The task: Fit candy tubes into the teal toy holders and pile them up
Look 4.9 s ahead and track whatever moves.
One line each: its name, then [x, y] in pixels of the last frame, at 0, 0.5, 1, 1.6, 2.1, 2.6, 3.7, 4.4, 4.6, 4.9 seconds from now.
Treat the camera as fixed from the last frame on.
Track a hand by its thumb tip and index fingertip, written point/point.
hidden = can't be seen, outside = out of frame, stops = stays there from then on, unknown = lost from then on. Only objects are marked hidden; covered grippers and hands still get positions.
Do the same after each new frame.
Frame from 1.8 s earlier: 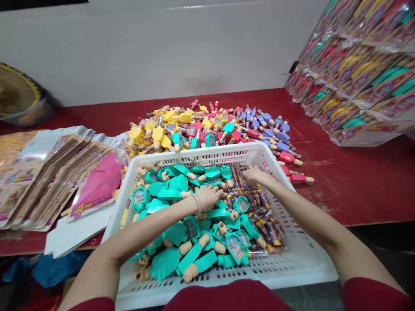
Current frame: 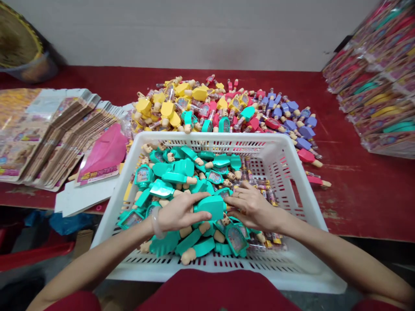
teal toy holder: [209, 208] [212, 209] [215, 214] [198, 125] [184, 121] stops
teal toy holder: hidden hidden hidden hidden [220, 180] [233, 198] [226, 197] [225, 212] [226, 211] [222, 210]
candy tube with yellow cap: [231, 207] [231, 205] [233, 213] [214, 114] hidden hidden hidden hidden hidden hidden
candy tube with yellow cap: hidden hidden hidden [261, 169] [245, 180] [244, 196] [241, 198] [239, 204] [238, 206] [237, 209]
left hand: [211, 217]/[211, 196] [210, 217]/[214, 201] [213, 219]/[219, 207] [214, 155]/[213, 138] [226, 192]/[222, 179] [231, 204]/[231, 191] [236, 206]/[228, 200] [233, 211]/[226, 218] [235, 210]/[226, 216] [221, 217]/[225, 205]
right hand: [229, 209]/[226, 206] [230, 202]/[229, 200] [231, 221]/[238, 217] [252, 169]/[251, 162] [238, 180]/[244, 185] [244, 193]/[243, 192] [241, 197]/[240, 194] [243, 206]/[241, 207] [243, 207]/[239, 204] [236, 211]/[236, 209]

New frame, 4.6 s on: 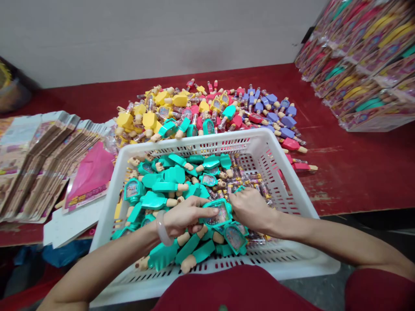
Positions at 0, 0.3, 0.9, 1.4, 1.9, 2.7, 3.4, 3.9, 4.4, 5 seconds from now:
teal toy holder: [217, 213] [215, 213] [210, 226] [215, 219] [214, 238] [212, 213] [150, 116] [181, 124] stops
teal toy holder: hidden hidden hidden hidden hidden hidden hidden [220, 179] [211, 209] [211, 223]
candy tube with yellow cap: [232, 205] [231, 207] hidden hidden hidden [226, 213] [169, 113] hidden hidden hidden
candy tube with yellow cap: hidden hidden hidden hidden hidden hidden hidden [236, 170] [229, 206] [226, 207]
left hand: [224, 211]/[217, 219] [214, 220]/[217, 207] [209, 216]/[210, 231] [229, 231]/[221, 231] [227, 240]/[218, 244] [200, 214]/[211, 206] [230, 168]/[222, 161] [225, 188]/[218, 177] [206, 217]/[209, 203] [214, 221]/[211, 224]
right hand: [236, 205]/[232, 203] [230, 210]/[230, 208] [225, 208]/[227, 213] [236, 200]/[238, 206] [230, 217]/[230, 220] [221, 229]/[230, 223] [242, 182]/[244, 178] [239, 172]/[237, 166] [225, 206]/[222, 204] [229, 222]/[228, 221]

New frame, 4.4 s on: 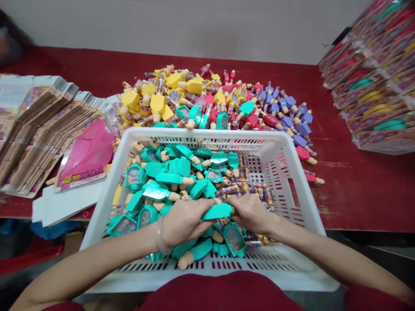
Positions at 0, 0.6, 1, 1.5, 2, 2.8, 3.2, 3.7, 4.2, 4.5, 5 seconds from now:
teal toy holder: [217, 212] [214, 225] [211, 209] [196, 136] [208, 118] stops
teal toy holder: hidden hidden hidden hidden [233, 161] [234, 164] [202, 205] [206, 202] [207, 216] [209, 208] [207, 199]
candy tube with yellow cap: [234, 210] [230, 210] [228, 210] [221, 129] hidden hidden hidden hidden hidden hidden hidden
candy tube with yellow cap: hidden hidden hidden hidden hidden hidden hidden [235, 200] [230, 217] [233, 199] [232, 198]
left hand: [214, 222]/[216, 206] [221, 225]/[215, 227] [210, 222]/[215, 207] [195, 152]/[199, 135] [233, 161]/[231, 154] [231, 176]/[230, 162] [207, 221]/[207, 198] [210, 205]/[209, 199] [213, 215]/[208, 209] [208, 215]/[213, 201] [198, 200]/[212, 193]
right hand: [230, 209]/[227, 207] [231, 225]/[230, 224] [227, 222]/[227, 218] [250, 166]/[248, 158] unknown

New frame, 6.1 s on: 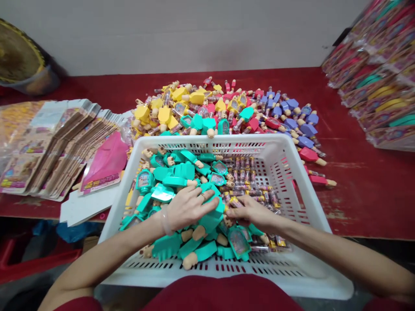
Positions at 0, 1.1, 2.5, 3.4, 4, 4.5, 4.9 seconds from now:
teal toy holder: [214, 206] [169, 124] stops
teal toy holder: hidden [216, 221] [218, 223] [221, 233] [208, 172] [202, 132] [197, 97]
candy tube with yellow cap: hidden [245, 182] hidden hidden [233, 168] hidden hidden
left hand: [206, 206]/[217, 201] [217, 227]/[216, 204] [222, 221]/[216, 231] [223, 221]/[225, 241] [212, 182]/[209, 166] unknown
right hand: [225, 213]/[227, 216] [232, 189]/[247, 191] [236, 215]/[235, 215] [239, 220]/[239, 223] [243, 191]/[240, 182] [252, 187]/[255, 183] [252, 188]/[256, 184]

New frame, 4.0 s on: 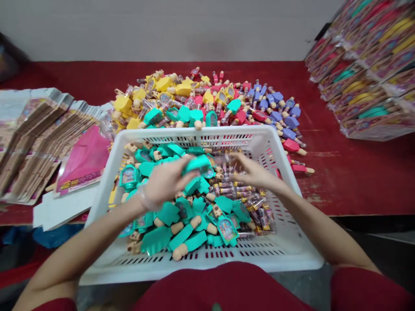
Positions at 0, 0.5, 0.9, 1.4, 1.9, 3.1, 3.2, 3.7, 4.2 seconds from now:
teal toy holder: [197, 165] [190, 125] [184, 88] stops
teal toy holder: [227, 229] [227, 229] [227, 229] [230, 226] [230, 219] [191, 197] [190, 199] [192, 199] [193, 205]
candy tube with yellow cap: hidden hidden hidden hidden [241, 159] [221, 211] [219, 213] [217, 222] [219, 215]
right hand: [231, 182]/[228, 174] [241, 178]/[244, 174] [241, 179]/[244, 176] [241, 167]/[247, 163] [240, 168]/[243, 161] [224, 205]/[213, 199] [224, 208]/[212, 202] [224, 218]/[209, 209] [220, 218]/[210, 210]

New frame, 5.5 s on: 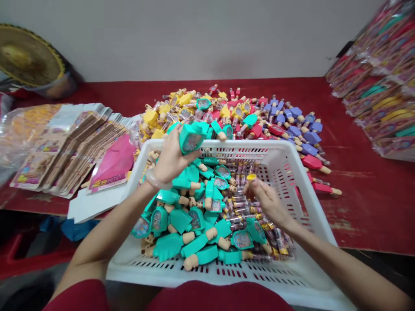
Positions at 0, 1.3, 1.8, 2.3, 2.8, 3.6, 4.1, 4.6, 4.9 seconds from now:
teal toy holder: hidden [224, 232] [230, 242] [224, 224] [179, 126] [189, 133] stops
teal toy holder: hidden hidden hidden hidden hidden [213, 203] [211, 195] [211, 220] [213, 213]
candy tube with yellow cap: [250, 184] hidden [245, 246] [240, 226] hidden hidden hidden hidden hidden
candy tube with yellow cap: hidden hidden hidden hidden hidden hidden [234, 191] [235, 228] [233, 206]
left hand: [203, 157]/[193, 141] [229, 227]/[223, 239] [224, 243]/[230, 234] [223, 235]/[225, 224] [206, 156]/[196, 133] [208, 190]/[215, 181] [213, 202]/[211, 191] [216, 220]/[218, 222] [207, 220]/[216, 207]
right hand: [249, 182]/[247, 191] [244, 227]/[242, 230] [239, 258]/[251, 250] [237, 232]/[238, 231] [253, 173]/[253, 174] [252, 170]/[256, 167] [233, 193]/[225, 183] [241, 225]/[226, 210] [225, 214]/[228, 218]

